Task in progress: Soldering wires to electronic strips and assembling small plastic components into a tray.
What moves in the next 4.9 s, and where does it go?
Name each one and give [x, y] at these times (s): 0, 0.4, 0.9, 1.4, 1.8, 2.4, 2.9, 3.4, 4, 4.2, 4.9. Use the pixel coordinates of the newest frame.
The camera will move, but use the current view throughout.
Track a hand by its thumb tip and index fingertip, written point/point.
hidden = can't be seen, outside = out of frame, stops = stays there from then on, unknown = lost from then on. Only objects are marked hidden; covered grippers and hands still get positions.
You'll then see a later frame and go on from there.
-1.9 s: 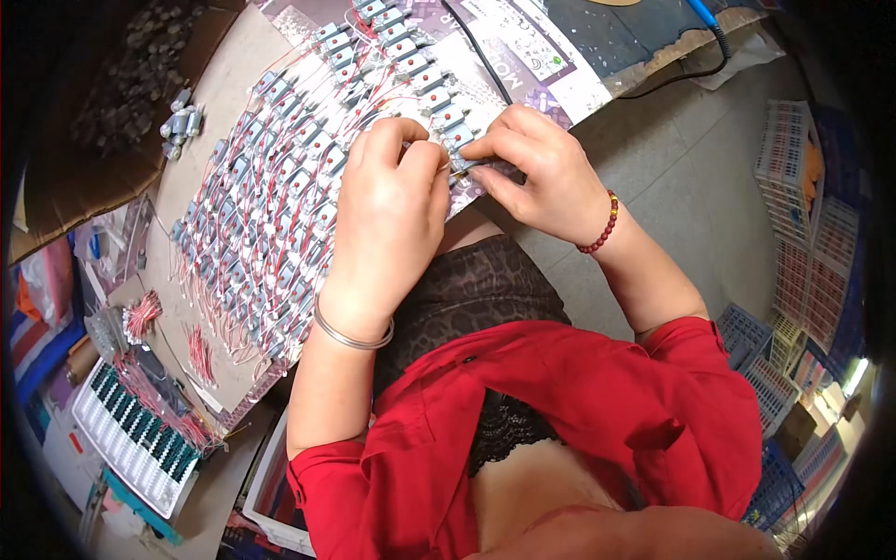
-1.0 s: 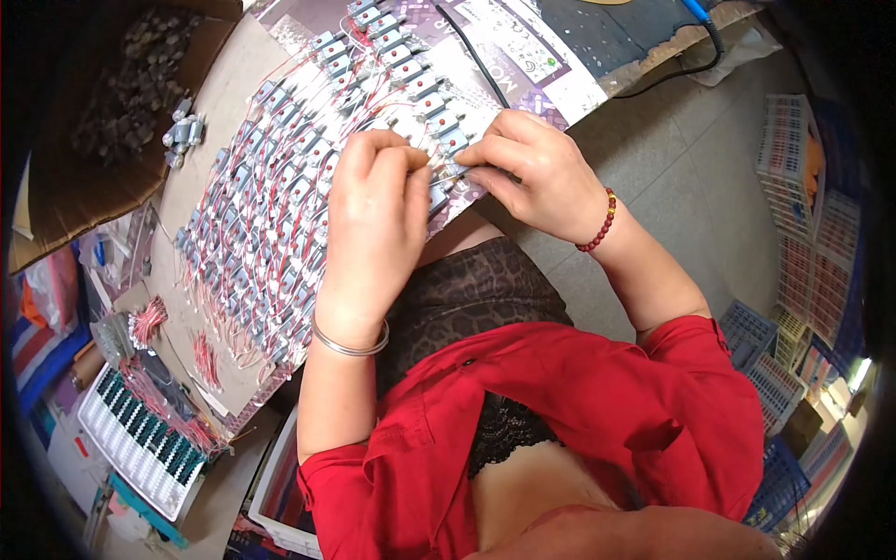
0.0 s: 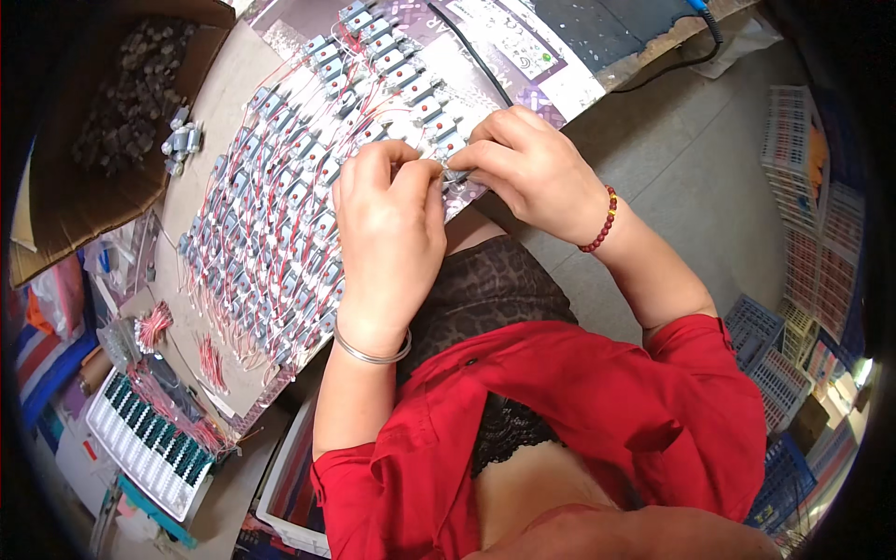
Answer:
blue soldering iron: [697, 6] [697, 6] [697, 6] [697, 6] [703, 2] [611, 191] [604, 196] [610, 193] [710, 99] [736, 42] outside
left hand: [432, 183]/[431, 171] [427, 180]/[424, 173] [415, 189]/[413, 182] [417, 175]/[424, 161] [431, 176]/[427, 172] [431, 181]/[427, 176] [431, 181]/[427, 176] [435, 179]/[429, 173] [429, 184]/[423, 178] [434, 185]/[430, 177] [403, 176]/[399, 165]
right hand: [477, 177]/[463, 165] [475, 181]/[463, 162] [508, 157]/[500, 118] outside outside [534, 186]/[560, 164] [529, 192]/[552, 170] [537, 186]/[558, 166] [657, 61]/[663, 70] [690, 2]/[702, 11] [474, 37]/outside

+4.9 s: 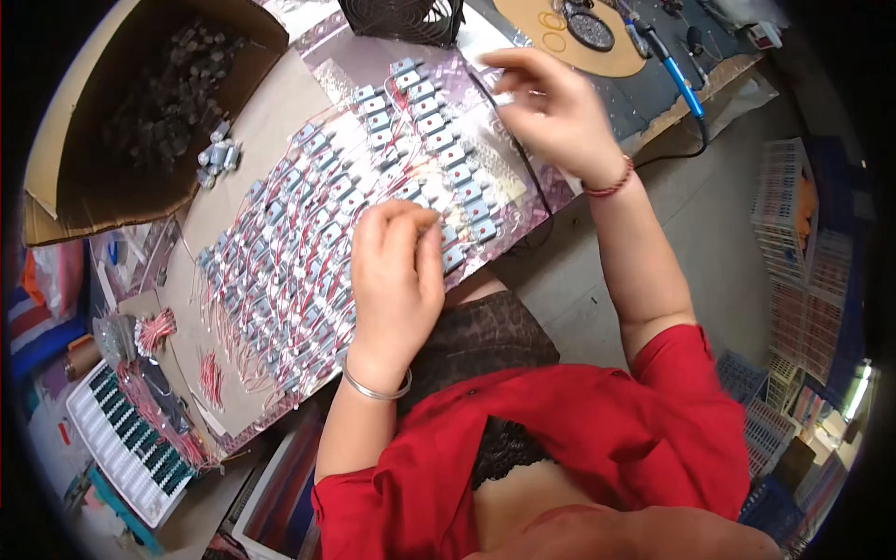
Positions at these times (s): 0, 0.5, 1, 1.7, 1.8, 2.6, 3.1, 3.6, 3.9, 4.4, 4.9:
white backing sheet: [333, 238] [333, 238] [333, 238] [333, 238] [333, 238] [333, 238] [333, 238] [333, 238] [333, 238] [333, 238] [323, 255]
large batch of motors with red and white wires: [297, 255] [297, 255] [297, 255] [297, 255] [297, 255] [297, 255] [297, 255] [297, 255] [297, 255] [297, 255] [316, 267]
small bunch of wired grey motors: [448, 151] [446, 162] [466, 170] [467, 174] [470, 179] [481, 176] [264, 420] [301, 492] hidden hidden hidden
left hand: [431, 230]/[429, 220] [412, 242]/[406, 226] [442, 273]/[427, 245] [426, 274]/[419, 252] [426, 274]/[420, 251] [426, 264]/[402, 229] [241, 435]/[224, 439] [281, 477]/[271, 476] [303, 414]/[296, 401] [317, 383]/[301, 355] [288, 385]/[293, 367]
right hand: [506, 110]/[483, 64] [427, 155]/[409, 127] [460, 172]/[442, 152] [434, 165]/[430, 151] [439, 158]/[446, 147] [473, 170]/[468, 157] [322, 394]/[315, 398] [283, 468]/[249, 477] [308, 247]/[296, 220] [489, 201]/[482, 170] [496, 210]/[496, 178]

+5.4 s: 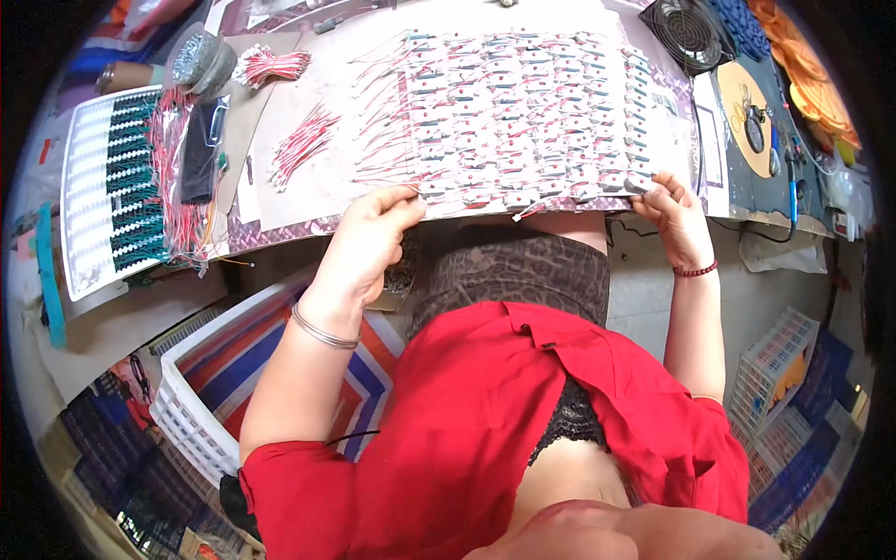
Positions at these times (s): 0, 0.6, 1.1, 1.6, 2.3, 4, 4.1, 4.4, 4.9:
white backing sheet: [528, 118] [529, 117] [527, 116] [523, 122] [496, 128] [388, 289] [368, 296] [308, 349] [378, 331]
large batch of motors with red and white wires: [528, 118] [530, 115] [528, 113] [523, 117] [498, 124] hidden hidden hidden hidden
few leftover wired grey motors: hidden hidden hidden hidden hidden [598, 87] [588, 84] [536, 99] [341, 253]
left hand: [421, 204]/[424, 195] [405, 206]/[419, 177] [425, 179]/[432, 162] [422, 144]/[428, 134] [398, 159]/[395, 143] [338, 324]/[344, 307] [327, 332]/[333, 315] [274, 371]/[278, 351] [300, 344]/[304, 345]
right hand: [648, 192]/[644, 172] [647, 184]/[638, 162] [644, 169]/[635, 161] [634, 156]/[631, 156] [617, 139]/[620, 141] [586, 82]/[602, 44] [585, 82]/[599, 51] [537, 110]/[540, 84] [370, 269]/[349, 270]

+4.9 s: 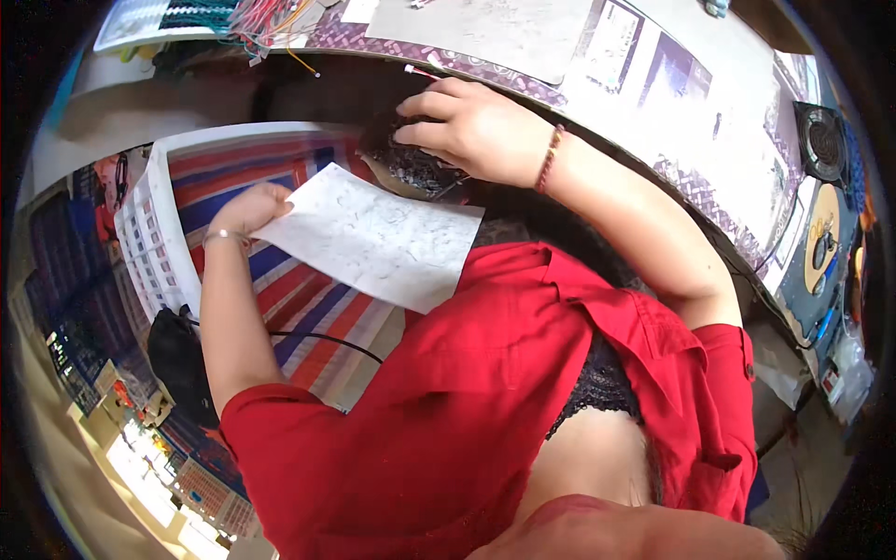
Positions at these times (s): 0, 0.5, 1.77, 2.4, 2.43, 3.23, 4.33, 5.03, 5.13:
white backing sheet: [378, 235] [301, 186] [650, 116] stops
handful of small grey motors: hidden hidden outside outside outside [670, 51] [683, 70] hidden hidden
left hand: [291, 211]/[296, 214] [144, 194]/[149, 171] unknown
right hand: [440, 147]/[416, 135] [486, 143]/[480, 123] unknown

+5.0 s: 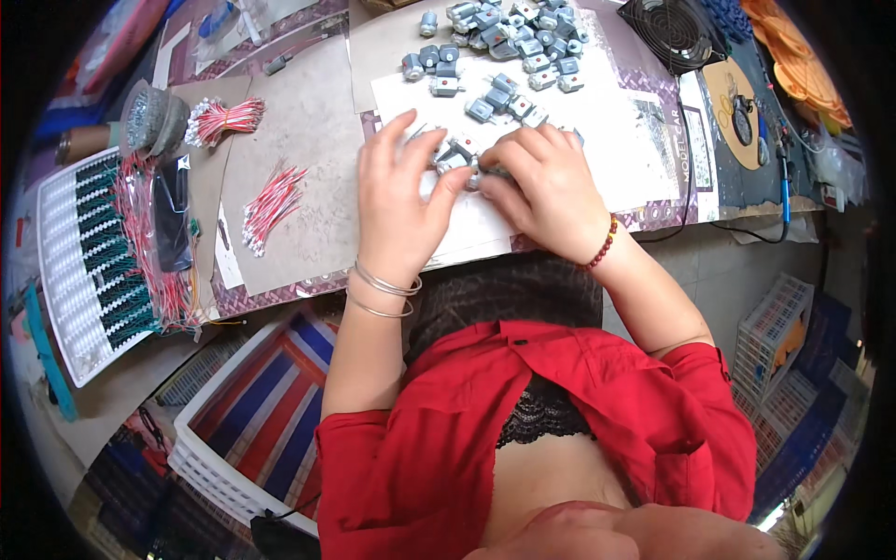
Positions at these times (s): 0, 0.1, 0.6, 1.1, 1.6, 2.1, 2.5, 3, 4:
left hand: [442, 161]/[434, 137] [450, 173]/[445, 149] [474, 186]/[479, 150] [469, 209]/[460, 164] [480, 205]/[434, 137] [497, 196]/[449, 118] [494, 190]/[453, 122] [493, 192]/[454, 127] [504, 173]/[460, 106]
right hand: [490, 187]/[492, 163] [479, 159]/[481, 140] [501, 194]/[507, 170] [477, 132]/[462, 115] [440, 108]/[419, 88] [440, 95]/[407, 83] [470, 70]/[454, 58] [449, 98]/[435, 85] [441, 69]/[429, 58]

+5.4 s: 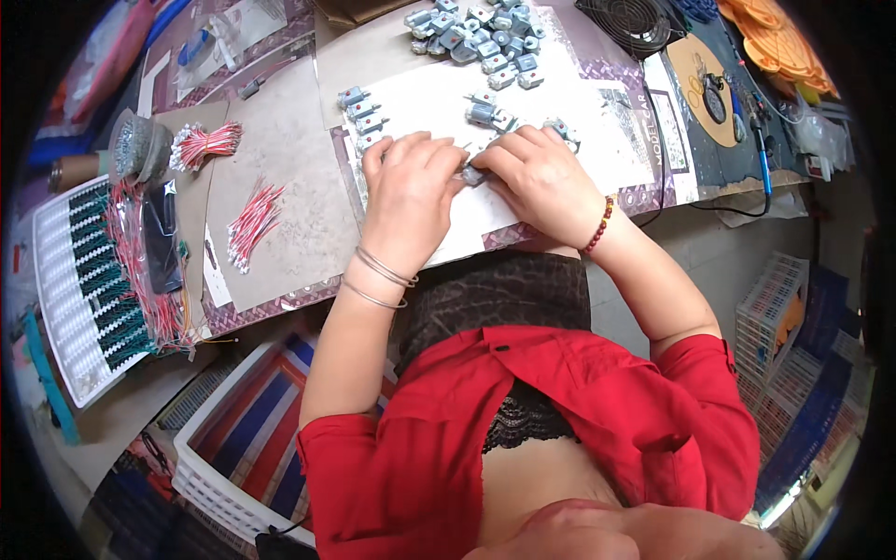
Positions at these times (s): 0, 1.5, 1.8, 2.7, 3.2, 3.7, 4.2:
left hand: [452, 186]/[461, 151] [474, 220]/[451, 152] [479, 233]/[462, 164] [485, 231]/[473, 173] [498, 209]/[462, 149] [495, 220]/[464, 156] [495, 211]/[458, 141]
right hand: [501, 184]/[484, 164] [504, 141]/[496, 124] [475, 117]/[455, 105] [474, 120]/[450, 104] [418, 52]/[395, 30] [469, 135]/[438, 126] [439, 107]/[421, 94]

